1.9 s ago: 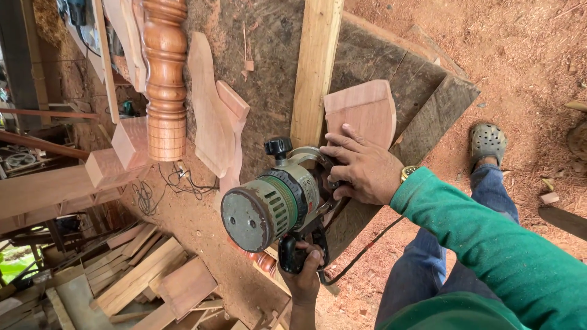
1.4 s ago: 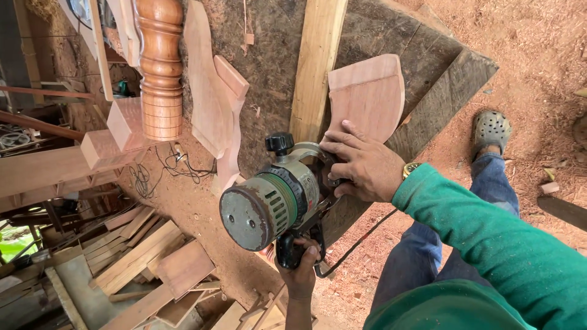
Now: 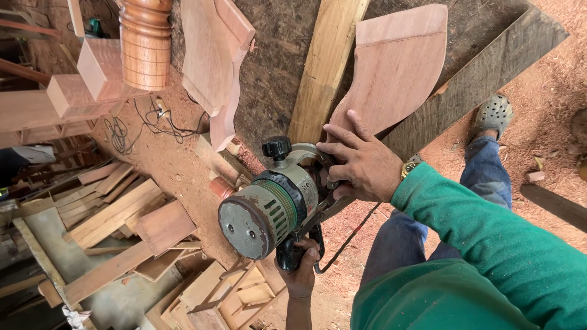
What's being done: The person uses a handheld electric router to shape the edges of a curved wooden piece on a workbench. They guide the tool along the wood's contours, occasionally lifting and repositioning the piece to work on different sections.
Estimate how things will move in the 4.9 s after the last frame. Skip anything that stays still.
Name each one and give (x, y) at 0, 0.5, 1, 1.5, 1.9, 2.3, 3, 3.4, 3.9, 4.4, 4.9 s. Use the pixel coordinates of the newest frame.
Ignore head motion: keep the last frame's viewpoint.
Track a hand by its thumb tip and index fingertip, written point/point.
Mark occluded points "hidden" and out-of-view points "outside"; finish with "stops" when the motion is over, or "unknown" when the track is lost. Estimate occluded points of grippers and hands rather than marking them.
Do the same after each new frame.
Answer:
green and silver electric router: (275, 206) (283, 212) (313, 212) (311, 221) (305, 216) (305, 217) (307, 208) (300, 211) (315, 204) (321, 200) (324, 189)
left hand: (313, 250)/(305, 244) (322, 254)/(310, 253) (347, 247)/(342, 249) (357, 236)/(351, 234) (358, 218)/(348, 219) (363, 207)/(353, 210) (367, 186)/(355, 194) (359, 190)/(347, 195) (375, 176)/(366, 183) (382, 166)/(370, 176) (388, 152)/(378, 161)
right hand: (333, 196)/(335, 177) (331, 200)/(328, 181) (352, 172)/(324, 149) (346, 169)/(320, 145) (344, 157)/(321, 142) (346, 146)/(321, 142) (347, 147)/(319, 139) (352, 148)/(323, 141) (347, 150)/(320, 139) (401, 132)/(334, 122) (427, 83)/(348, 92)

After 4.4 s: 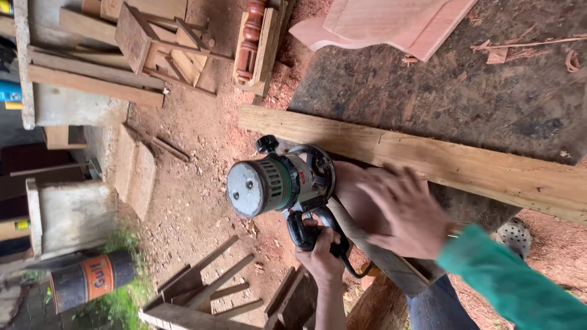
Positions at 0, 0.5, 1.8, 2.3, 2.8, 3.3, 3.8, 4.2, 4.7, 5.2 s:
green and silver electric router: (279, 182) (289, 186) (306, 214) (313, 229) (331, 237) (361, 255) (378, 260) (385, 263) stops
left hand: (330, 233)/(318, 224) (344, 238)/(332, 232) (366, 264)/(354, 259) (378, 280)/(365, 271) (405, 283)/(390, 275) (451, 288)/(429, 280) (475, 291)/(457, 288) (485, 290)/(466, 288) (490, 288)/(469, 289) (488, 284)/(467, 283)
right hand: (367, 244)/(362, 181) (429, 248)/(404, 183) (428, 232)/(396, 179) (424, 233)/(392, 187) (424, 229)/(394, 188) (436, 211)/(401, 197) (440, 219)/(403, 198) (439, 217)/(406, 197) (437, 215)/(408, 196) (430, 215)/(406, 194)

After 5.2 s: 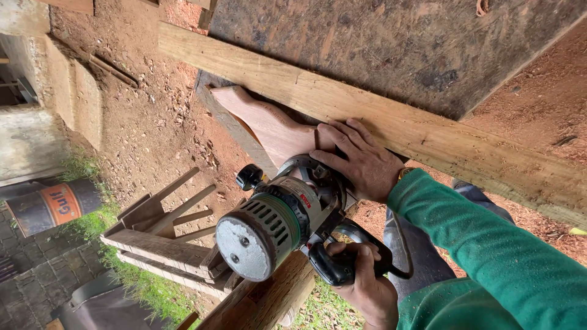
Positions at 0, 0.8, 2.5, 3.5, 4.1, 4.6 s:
green and silver electric router: (279, 220) (197, 195) (191, 121) (166, 95) (170, 90) (218, 83)
curved wooden piece: (286, 138) (286, 138) (278, 116) (262, 129) (288, 139) (265, 148)
left hand: (363, 251)/(347, 248) (227, 253)/(218, 242) (162, 171)/(165, 157) (144, 152)/(146, 141) (140, 150)/(141, 139) (183, 140)/(175, 132)
right hand: (336, 179)/(312, 155) (307, 199)/(289, 139) (259, 163)/(303, 128) (267, 173)/(273, 147) (281, 185)/(313, 164) (269, 176)/(296, 176)

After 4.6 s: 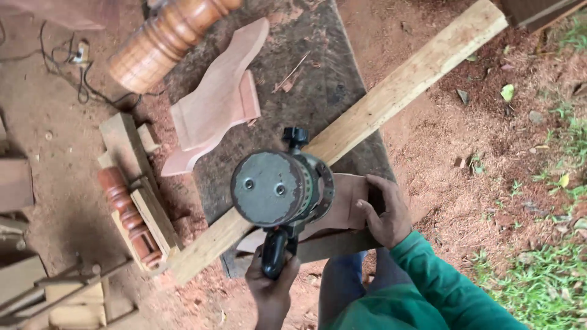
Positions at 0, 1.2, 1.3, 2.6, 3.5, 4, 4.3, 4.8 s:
green and silver electric router: (280, 191) (296, 164) (296, 164) (295, 173) (291, 178) (277, 174) (271, 173) (264, 176)
curved wooden piece: (338, 204) (299, 199) stops
left hand: (296, 258)/(285, 261) (286, 230)/(280, 220) (287, 231)/(281, 220) (293, 242)/(287, 231) (286, 242)/(281, 232) (279, 237)/(273, 226) (275, 236)/(270, 226) (269, 238)/(265, 227)
right hand: (360, 202)/(370, 178) (352, 197)/(352, 180) (351, 197)/(352, 181) (353, 199)/(351, 186) (352, 207)/(350, 190) (343, 201)/(339, 181) (341, 205)/(334, 179) (338, 206)/(329, 180)

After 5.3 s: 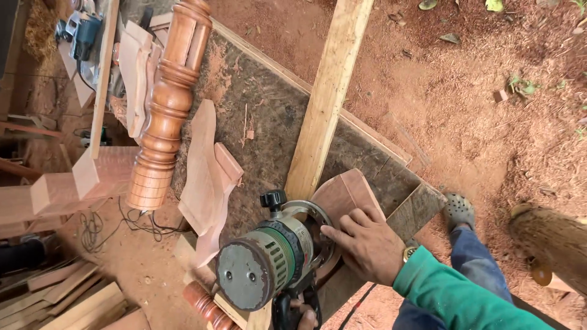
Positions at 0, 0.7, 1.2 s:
green and silver electric router: (271, 258) (277, 275) (278, 283)
left hand: (201, 321)/(226, 292) (314, 329)/(293, 318) outside/(292, 324)
right hand: (340, 251)/(324, 229) (344, 257)/(323, 244) (339, 262)/(327, 252)

